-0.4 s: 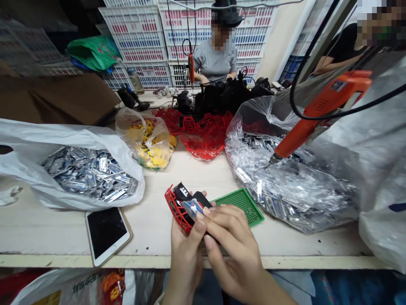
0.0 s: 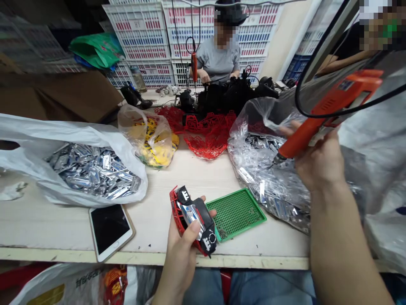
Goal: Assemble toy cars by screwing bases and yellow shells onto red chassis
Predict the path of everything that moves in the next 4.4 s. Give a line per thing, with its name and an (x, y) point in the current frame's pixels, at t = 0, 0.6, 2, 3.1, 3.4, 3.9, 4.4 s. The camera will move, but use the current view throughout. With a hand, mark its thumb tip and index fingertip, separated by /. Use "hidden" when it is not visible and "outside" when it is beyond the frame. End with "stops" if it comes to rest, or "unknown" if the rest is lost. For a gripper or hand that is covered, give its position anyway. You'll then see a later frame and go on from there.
black toy car with red roll cage: (193, 220) (194, 222) (202, 226) stops
silver toy car door panel: (191, 215) (189, 216) (199, 215) stops
orange electric screwdriver: (326, 135) (324, 167) (312, 173) (251, 177) (265, 177) (344, 184) (342, 189)

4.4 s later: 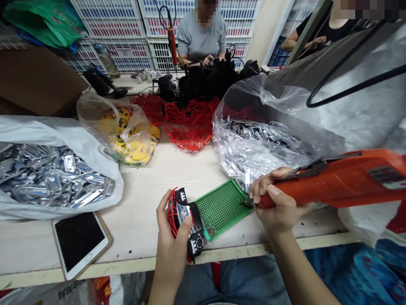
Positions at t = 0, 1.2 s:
orange electric screwdriver: (330, 182) (275, 228)
right hand: (266, 186)/(275, 177) (235, 227)/(241, 217)

